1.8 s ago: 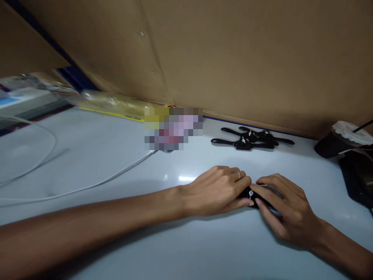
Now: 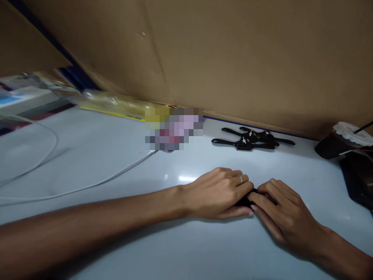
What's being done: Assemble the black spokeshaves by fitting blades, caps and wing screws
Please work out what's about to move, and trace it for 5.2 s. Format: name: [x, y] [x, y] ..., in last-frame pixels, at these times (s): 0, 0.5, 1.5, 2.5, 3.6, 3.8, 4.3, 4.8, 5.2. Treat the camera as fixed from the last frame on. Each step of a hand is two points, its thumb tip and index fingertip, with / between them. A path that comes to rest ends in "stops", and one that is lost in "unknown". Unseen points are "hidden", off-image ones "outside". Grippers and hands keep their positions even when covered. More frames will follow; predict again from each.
black spokeshave body: [247, 200] [251, 207] [252, 200] [244, 188] [250, 192] stops
left hand: [257, 213]/[245, 194] [262, 225]/[245, 206] [258, 219]/[247, 199] [255, 207]/[242, 192] [254, 207]/[238, 197] [254, 207]/[238, 197] [254, 207]/[238, 198] [255, 207]/[238, 198] [251, 195]/[239, 190]
right hand: [257, 203]/[249, 202] [260, 211]/[258, 220] [260, 203]/[260, 211] [254, 193]/[261, 196] [277, 159]/[280, 153] [277, 161]/[280, 154] [276, 164]/[279, 157] [278, 164]/[281, 157] unknown

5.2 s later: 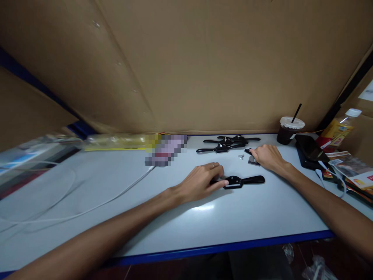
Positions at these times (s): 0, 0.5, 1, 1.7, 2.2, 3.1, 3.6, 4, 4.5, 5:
black spokeshave body: [233, 182] [232, 183] [232, 183] [233, 178] [232, 171] [229, 157] stops
black spokeshave body: [220, 149] [219, 150] [220, 156] [221, 156] [231, 163] [228, 186] [226, 190] stops
silver wing screw: hidden hidden hidden hidden hidden [230, 178] [230, 184] stops
left hand: [226, 179]/[220, 179] [208, 158]/[214, 149] [204, 164]/[211, 161] [213, 162]/[208, 165] [214, 172]/[209, 173] [225, 191]/[216, 187] [230, 199]/[217, 193] stops

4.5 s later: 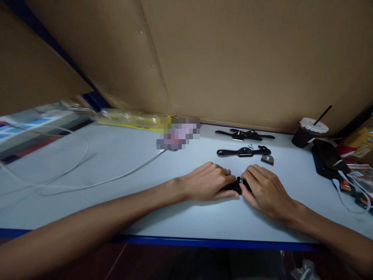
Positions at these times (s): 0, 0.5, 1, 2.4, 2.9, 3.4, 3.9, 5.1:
black spokeshave cap: hidden hidden hidden hidden hidden hidden [243, 180] [255, 160]
silver wing screw: [241, 181] [242, 182] [242, 182] [242, 183] [241, 182] [242, 180] [243, 179] [257, 158]
right hand: [243, 181]/[243, 184] [250, 180]/[245, 189] [251, 179]/[245, 189] [252, 179]/[246, 189] [248, 186]/[244, 191] [243, 186]/[239, 187] [242, 181]/[246, 182] [253, 160]/[256, 164]

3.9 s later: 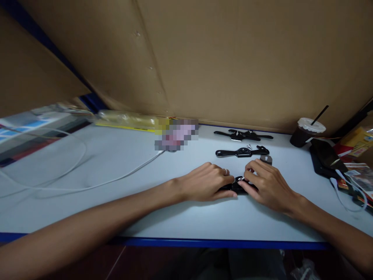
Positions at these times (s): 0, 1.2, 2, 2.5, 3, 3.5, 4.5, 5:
black spokeshave body: [238, 187] [240, 187] [240, 186] [216, 144] [219, 146] [222, 148] [219, 144] [216, 143]
black spokeshave body: [237, 136] [237, 136] [237, 136] [237, 136] [237, 136] [238, 135] [252, 180] [222, 173]
black spokeshave cap: [241, 180] [253, 160] [258, 154] stops
silver wing screw: [242, 179] [256, 158] hidden hidden [280, 148] [279, 151] [279, 157] [279, 157]
left hand: [237, 195]/[224, 187] [237, 195]/[222, 187] [237, 194]/[223, 187] [215, 148]/[204, 150] [214, 152]/[215, 144] [215, 152]/[216, 145] [218, 147]/[218, 138] [236, 177]/[230, 166]
right hand: [240, 181]/[245, 182] [252, 160]/[254, 164] [262, 150]/[262, 152] [270, 147]/[272, 140] [268, 148]/[270, 141] [252, 138]/[247, 138] [272, 181]/[279, 181] [242, 173]/[243, 172]

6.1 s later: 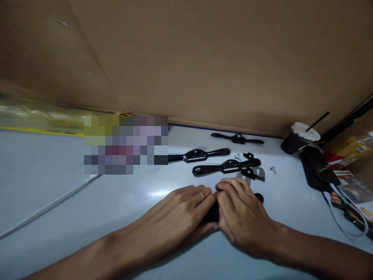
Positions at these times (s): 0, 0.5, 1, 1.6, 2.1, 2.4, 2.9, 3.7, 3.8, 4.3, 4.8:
right hand: [220, 207]/[214, 203] [223, 208]/[221, 212] [223, 205]/[225, 210] [224, 207]/[218, 209] [222, 210]/[217, 210] [221, 203]/[226, 209] [219, 206]/[221, 204] [221, 205]/[222, 205] [219, 211]/[216, 210] [218, 210]/[216, 208] [222, 205]/[217, 211]

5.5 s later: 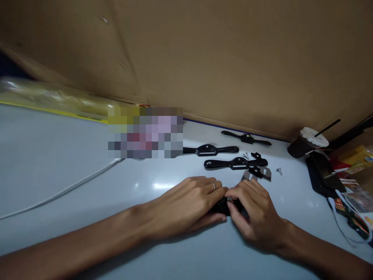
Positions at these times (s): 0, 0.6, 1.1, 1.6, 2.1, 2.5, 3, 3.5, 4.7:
black spokeshave body: [224, 205] [223, 205] [224, 201] [228, 198] [228, 198] [229, 197] [229, 197] [229, 197] [224, 184]
black spokeshave body: [247, 138] [247, 138] [247, 138] [247, 138] [247, 138] [247, 138] [247, 138] [247, 138] [259, 147]
black spokeshave cap: hidden [230, 202] [233, 192] [244, 170] [260, 166] [267, 172] [262, 168] [266, 172] [266, 172]
silver wing screw: [230, 198] [231, 199] [235, 190] [246, 167] hidden hidden hidden hidden hidden
left hand: [226, 211]/[218, 206] [224, 211]/[217, 207] [219, 209]/[224, 190] [218, 206]/[218, 197] [221, 204]/[216, 201] [221, 204]/[217, 201] [221, 205]/[216, 202] [222, 204]/[217, 201] [215, 184]/[210, 186]
right hand: [232, 200]/[225, 202] [227, 198]/[227, 201] [228, 190]/[232, 192] [243, 167]/[245, 172] [260, 160]/[253, 159] [267, 152]/[260, 150] [266, 174]/[268, 174] [269, 153]/[262, 144] [270, 156]/[263, 150]

